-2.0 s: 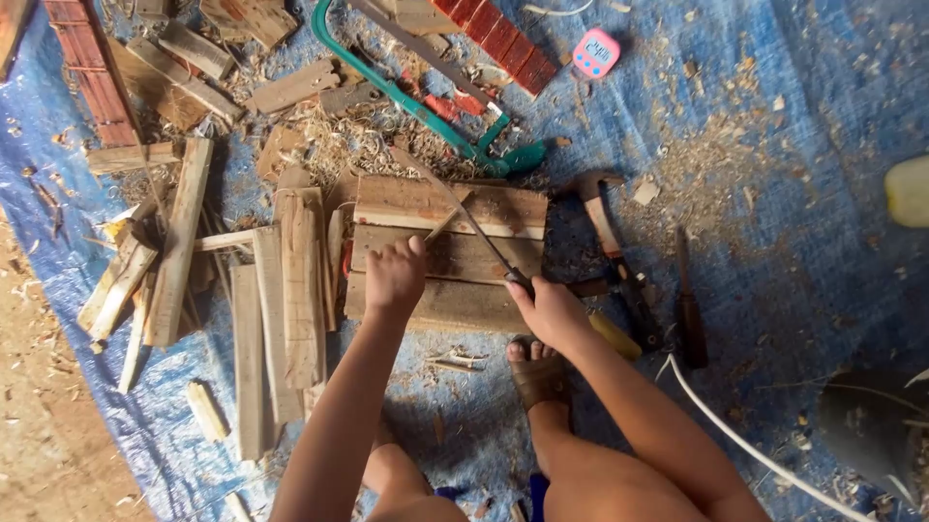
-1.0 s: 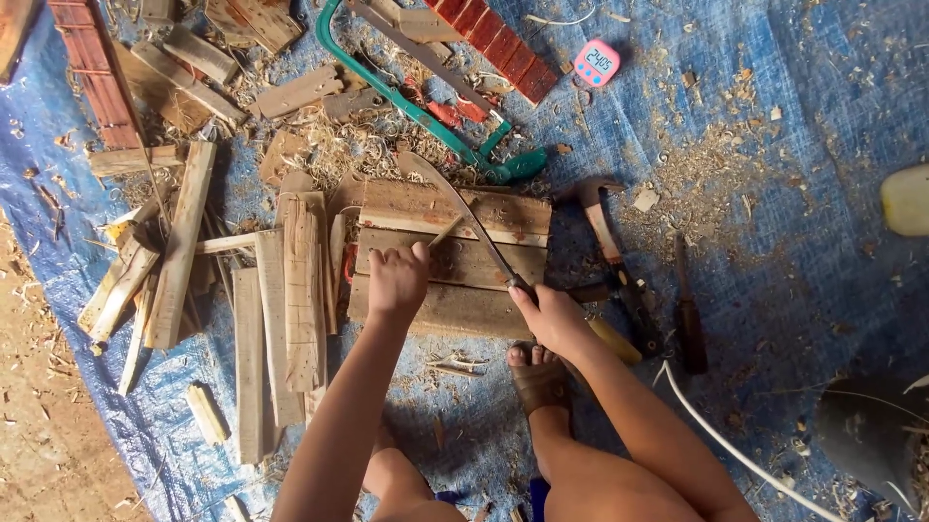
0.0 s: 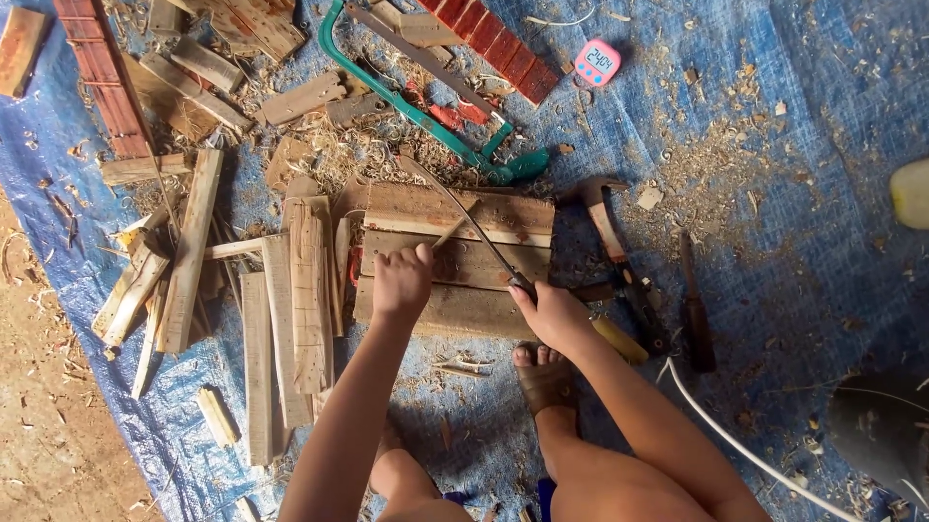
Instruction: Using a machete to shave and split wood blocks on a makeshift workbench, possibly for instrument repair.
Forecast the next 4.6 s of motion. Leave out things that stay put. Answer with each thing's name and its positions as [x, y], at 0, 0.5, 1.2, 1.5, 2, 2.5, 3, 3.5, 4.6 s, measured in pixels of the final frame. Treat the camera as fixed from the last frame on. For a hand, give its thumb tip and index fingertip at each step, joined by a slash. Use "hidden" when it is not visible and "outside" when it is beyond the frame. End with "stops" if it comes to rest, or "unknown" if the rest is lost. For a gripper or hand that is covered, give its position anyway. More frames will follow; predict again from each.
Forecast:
curved machete: [491, 246] [493, 244] [494, 234] [494, 245] [494, 243] [485, 243] [496, 213] [482, 240] [489, 253]
right hand: [509, 292]/[532, 308] [514, 294]/[535, 308] [515, 283]/[539, 298] [511, 286]/[533, 308] [515, 283]/[523, 316] [507, 282]/[517, 310] [518, 265]/[534, 280] [503, 286]/[526, 303] [513, 290]/[534, 309]

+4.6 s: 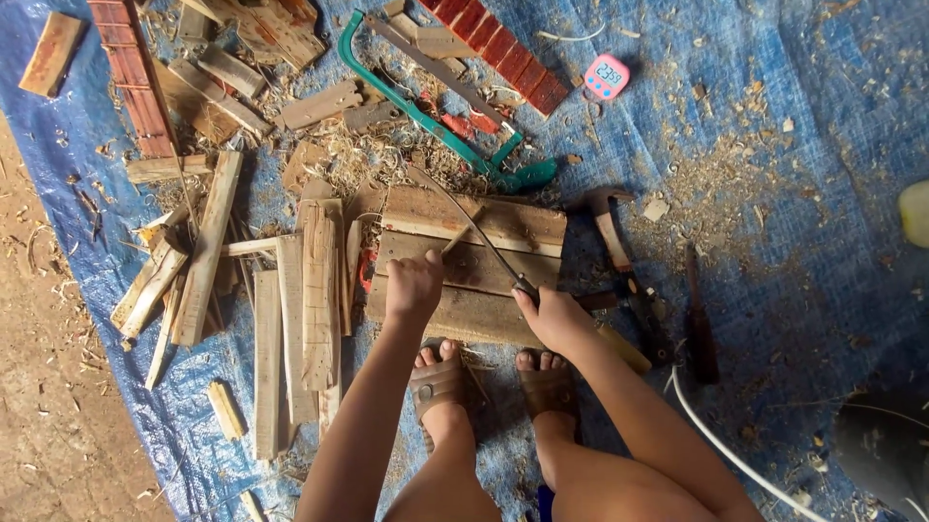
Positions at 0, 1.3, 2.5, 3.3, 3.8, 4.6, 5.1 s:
curved machete: [495, 254] [500, 250] [499, 251] [499, 251] [501, 254] [503, 252] [509, 238]
right hand: [518, 291]/[538, 311] [523, 292]/[540, 318] [514, 295]/[538, 316] [521, 299]/[540, 320] [519, 298]/[539, 322] [522, 300]/[547, 315] [524, 289]/[546, 293]

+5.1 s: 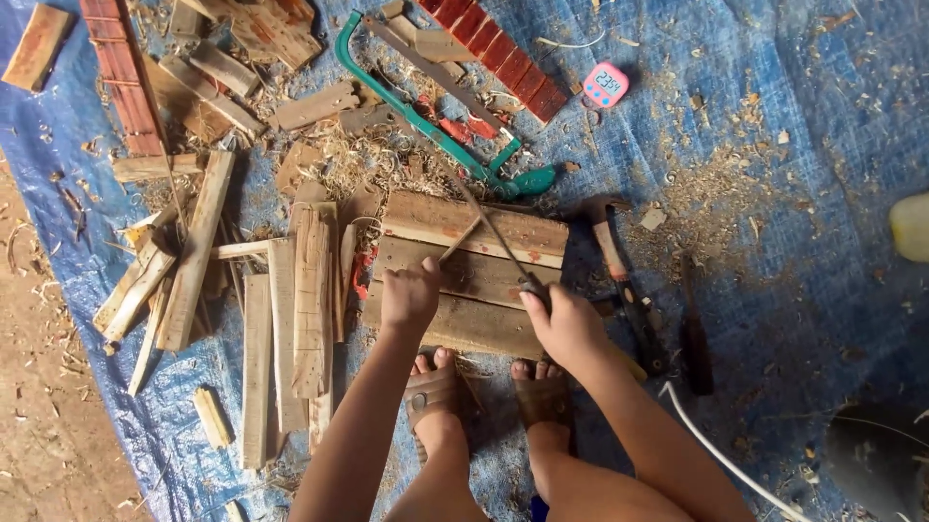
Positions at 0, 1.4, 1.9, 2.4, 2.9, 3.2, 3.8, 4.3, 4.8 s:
curved machete: [507, 248] [505, 226] [500, 261] [516, 210] [496, 256] [493, 260] [517, 229] [507, 261] [510, 264]
thin wooden stick: [457, 242] [456, 242] [457, 249] [456, 243] [456, 244] [459, 248] [466, 255] [471, 260] [473, 265]
left hand: [426, 280]/[427, 281] [424, 282]/[428, 282] [426, 282]/[429, 284] [432, 279]/[430, 280] [437, 278]/[429, 280] [437, 289]/[436, 292] [441, 292]/[436, 293] [444, 289]/[444, 288] [461, 298]/[444, 294]
right hand: [521, 300]/[543, 305] [521, 293]/[536, 294] [516, 298]/[522, 335] [532, 278]/[536, 301] [513, 298]/[532, 320] [508, 306]/[535, 319] [549, 298]/[548, 308] [532, 305]/[548, 324] [538, 306]/[544, 327]

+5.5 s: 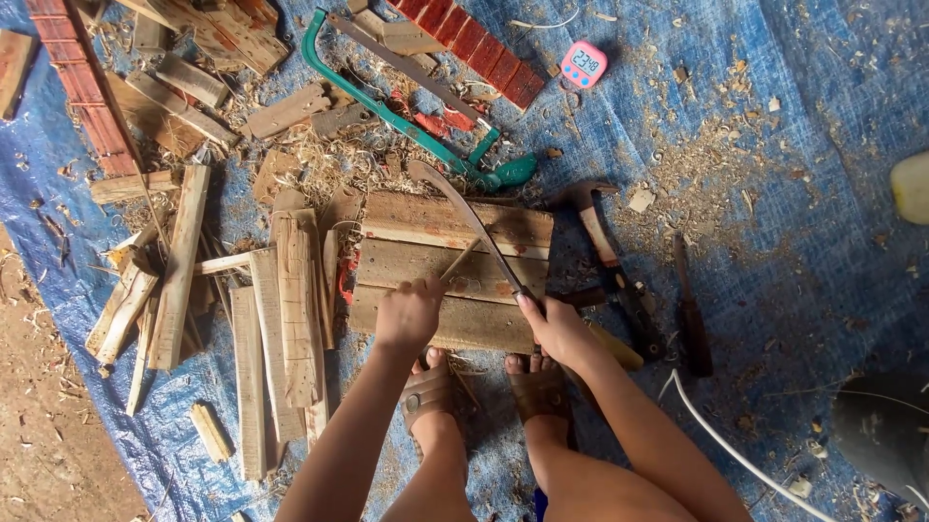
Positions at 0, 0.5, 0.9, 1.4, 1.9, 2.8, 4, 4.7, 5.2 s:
curved machete: [496, 257] [493, 259] [491, 256] [499, 241] [500, 260] [508, 226] [498, 218] [493, 252] [508, 223]
left hand: [440, 293]/[429, 296] [443, 295]/[423, 297] [430, 291]/[421, 294] stops
right hand: [522, 298]/[530, 324] [516, 302]/[532, 322] [516, 301]/[531, 319] [529, 305]/[541, 307] [527, 304]/[536, 326] [539, 295]/[544, 294] [535, 286]/[543, 291] [521, 300]/[538, 323] [550, 290]/[554, 300]

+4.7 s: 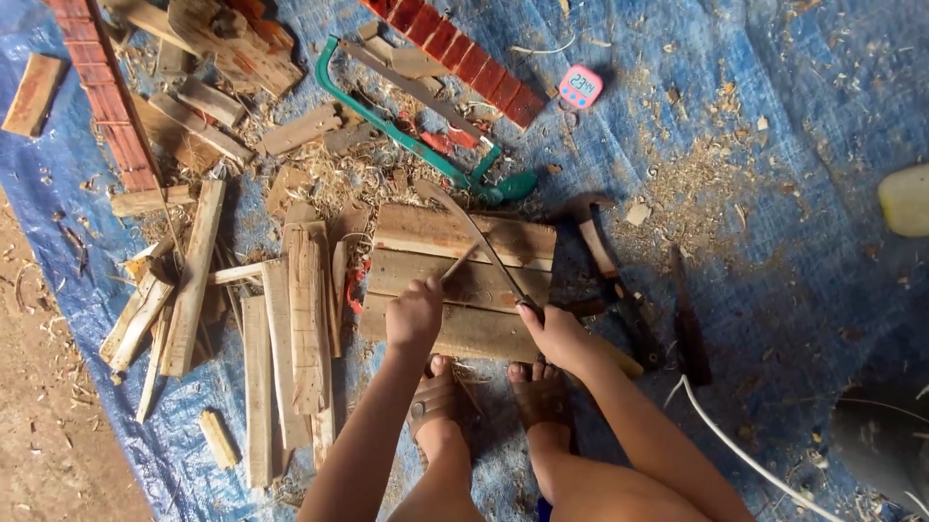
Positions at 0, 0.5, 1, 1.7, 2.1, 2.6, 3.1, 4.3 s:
curved machete: [496, 261] [511, 231] [491, 258] [492, 251] [495, 257] [491, 264] [510, 224] [502, 232]
right hand: [524, 307]/[540, 330] [552, 294]/[556, 305] [516, 300]/[536, 324] [521, 297]/[540, 310] [509, 310]/[533, 326] [511, 305]/[532, 328] [545, 288]/[547, 297] [537, 294]/[542, 321]

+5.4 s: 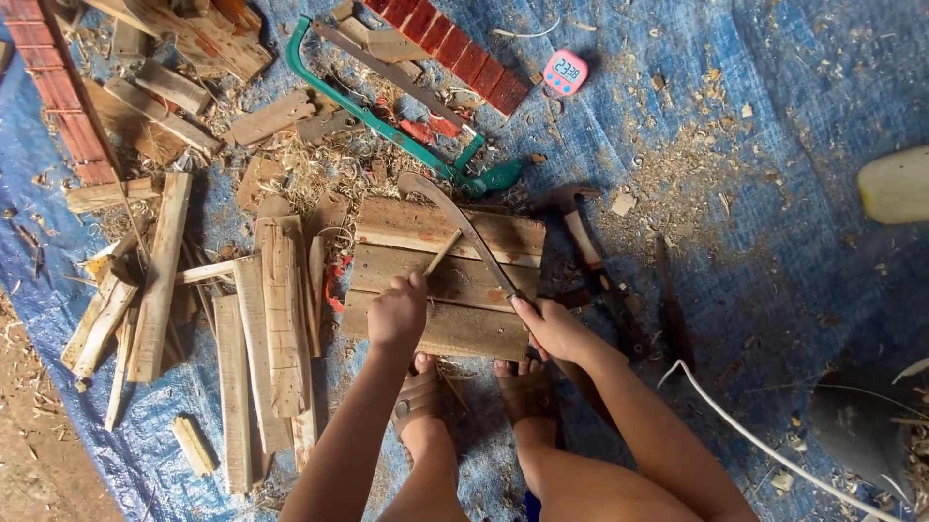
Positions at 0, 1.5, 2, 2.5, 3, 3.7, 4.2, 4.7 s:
curved machete: [491, 261] [474, 256] [493, 257] [490, 255] [502, 213] [488, 259] [490, 215] [481, 257]
right hand: [518, 303]/[527, 334] [510, 307]/[521, 315] [518, 309]/[539, 329] [513, 301]/[522, 337] [526, 288]/[531, 332] [509, 294]/[516, 336] [524, 286]/[528, 299] [504, 300]/[528, 317]

